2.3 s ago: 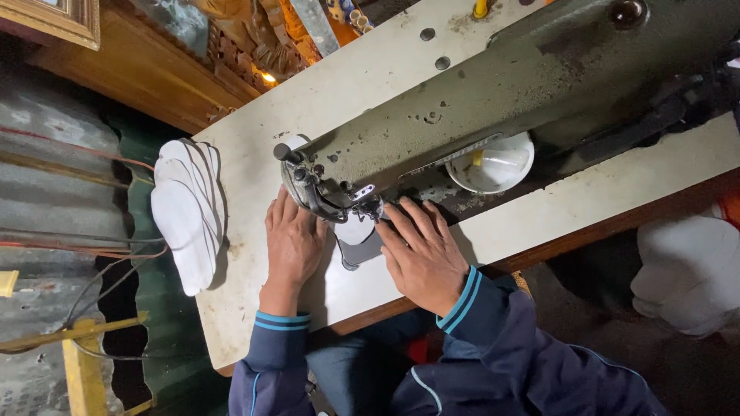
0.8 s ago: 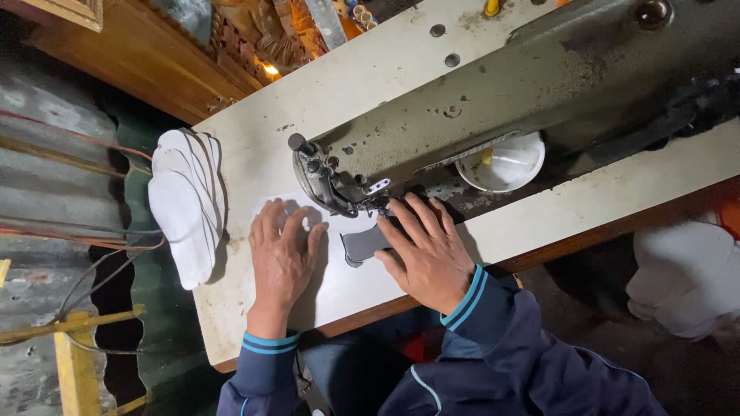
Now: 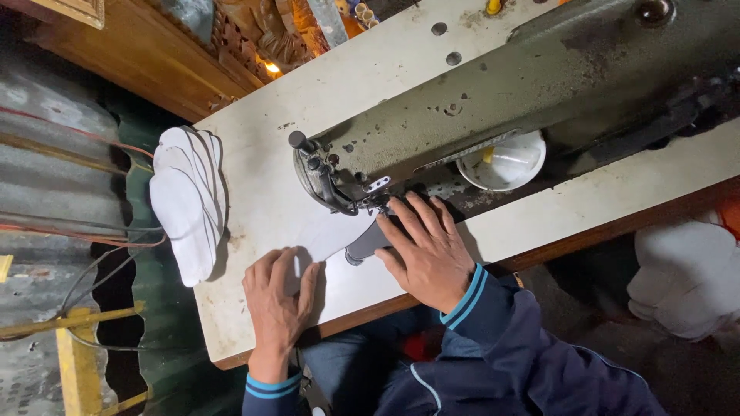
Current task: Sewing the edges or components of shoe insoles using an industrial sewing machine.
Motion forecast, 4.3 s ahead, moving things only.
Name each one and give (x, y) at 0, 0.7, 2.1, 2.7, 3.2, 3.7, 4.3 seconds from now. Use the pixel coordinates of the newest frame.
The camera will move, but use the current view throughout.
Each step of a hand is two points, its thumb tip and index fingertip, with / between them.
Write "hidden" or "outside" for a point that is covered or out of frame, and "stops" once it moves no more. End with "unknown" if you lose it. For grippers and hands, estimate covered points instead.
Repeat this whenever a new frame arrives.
white shoe insole: (320, 244) (348, 270) (370, 262) (360, 253) (355, 248) (362, 244) (357, 235)
left hand: (316, 269)/(295, 251) (345, 321)/(333, 306) (398, 333)/(381, 305) (382, 316)/(366, 284) (375, 304)/(360, 272) (383, 297)/(359, 260) (388, 304)/(362, 261)
right hand: (378, 252)/(379, 217) (385, 249)/(382, 221) (398, 248)/(389, 227) (394, 245)/(382, 223) (389, 241)/(377, 220) (390, 238)/(378, 218) (443, 282)/(435, 259)

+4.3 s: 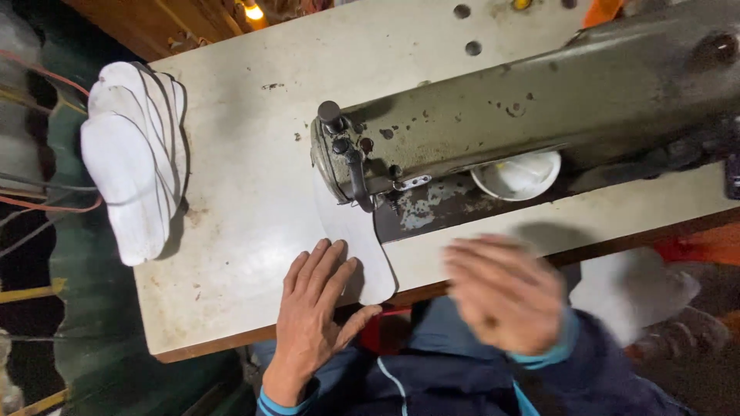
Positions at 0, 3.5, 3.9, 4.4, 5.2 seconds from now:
white shoe insole: (350, 229) (341, 220) (353, 220) (362, 219) (367, 219)
left hand: (377, 307)/(354, 259) (382, 287)/(357, 253) (387, 278)/(358, 242) (383, 274)/(345, 221) (377, 266)/(339, 201)
right hand: (456, 296)/(447, 270) (705, 240)/(675, 200) (410, 252)/(405, 236) (394, 256)/(396, 227) (399, 255)/(398, 228)

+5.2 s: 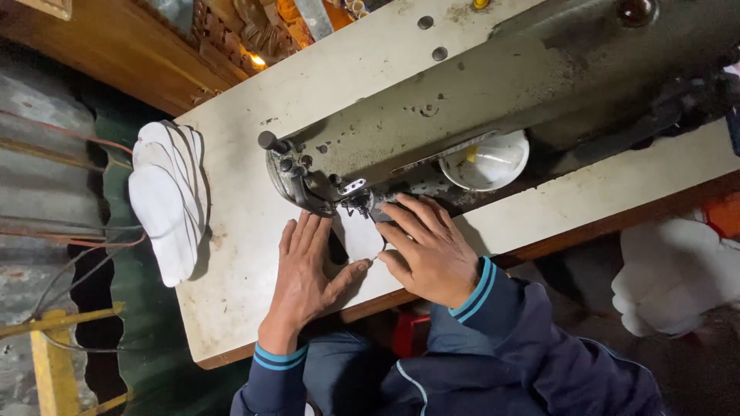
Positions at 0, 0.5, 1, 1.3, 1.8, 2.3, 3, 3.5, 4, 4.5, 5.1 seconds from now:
white shoe insole: (353, 225) (351, 221) (348, 221) (349, 222) (347, 219) (345, 216) (302, 195) (291, 213) (315, 241) (350, 266) (351, 262)
left hand: (368, 268)/(329, 212) (362, 260)/(331, 198) (352, 252)/(329, 199) (345, 248)/(323, 201) (333, 219)/(324, 190) (326, 214)/(309, 183) (320, 227)/(295, 198) (318, 258)/(293, 227) (341, 293)/(316, 269) (382, 327)/(365, 296) (373, 329)/(360, 288)
right hand: (382, 255)/(380, 229) (375, 248)/(376, 224) (369, 240)/(372, 218) (367, 239)/(372, 217) (367, 241)/(371, 218) (366, 242)/(371, 217) (368, 243)/(372, 219) (368, 244)/(372, 218) (368, 244)/(371, 218) (378, 240)/(369, 220) (371, 240)/(370, 221)

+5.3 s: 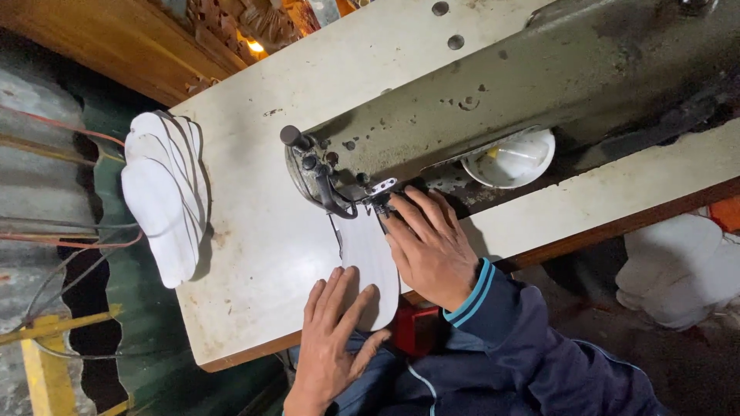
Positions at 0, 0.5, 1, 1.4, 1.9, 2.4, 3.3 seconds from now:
white shoe insole: (364, 260) (353, 245) (338, 231) (331, 226) (331, 220) (338, 218) (359, 230)
left hand: (387, 331)/(373, 285) (365, 323)/(352, 283) (348, 311)/(332, 276) (331, 309)/(321, 275) (333, 298)/(323, 272) (346, 294)/(333, 264) (359, 289)/(352, 261)
right hand: (390, 239)/(384, 215) (379, 242)/(380, 217) (377, 244)/(378, 218) (377, 239)/(381, 216) (379, 238)/(383, 217) (385, 239)/(374, 217) (449, 315)/(442, 286)

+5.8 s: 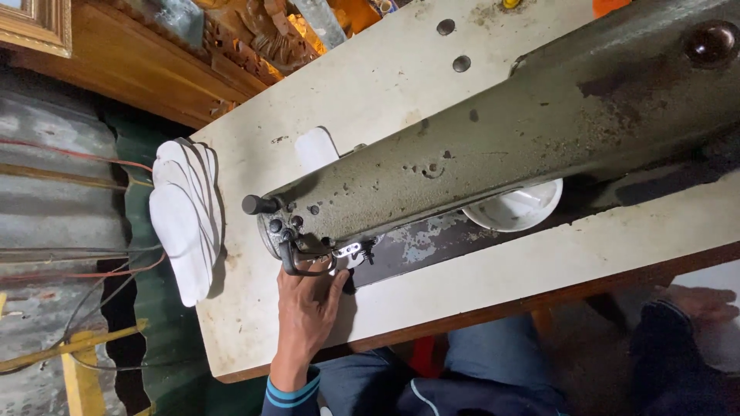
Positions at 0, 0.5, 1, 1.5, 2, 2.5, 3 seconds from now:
white shoe insole: (320, 157) (306, 159) (295, 167) (298, 167) (355, 242) (346, 254) (311, 254)
white shoe insole: hidden hidden hidden hidden (720, 286) (615, 304) outside
left hand: (343, 276)/(335, 265) (346, 271)/(331, 276) (347, 273)/(332, 264) (346, 268)/(344, 270) (346, 272)/(322, 254) (346, 278)/(333, 260) (344, 351)/(325, 305)
right hand: (676, 273)/(726, 268) (653, 271)/(701, 271) (616, 223)/(658, 223) (623, 231)/(660, 237) (637, 300)/(691, 291) (626, 324)/(641, 316) outside

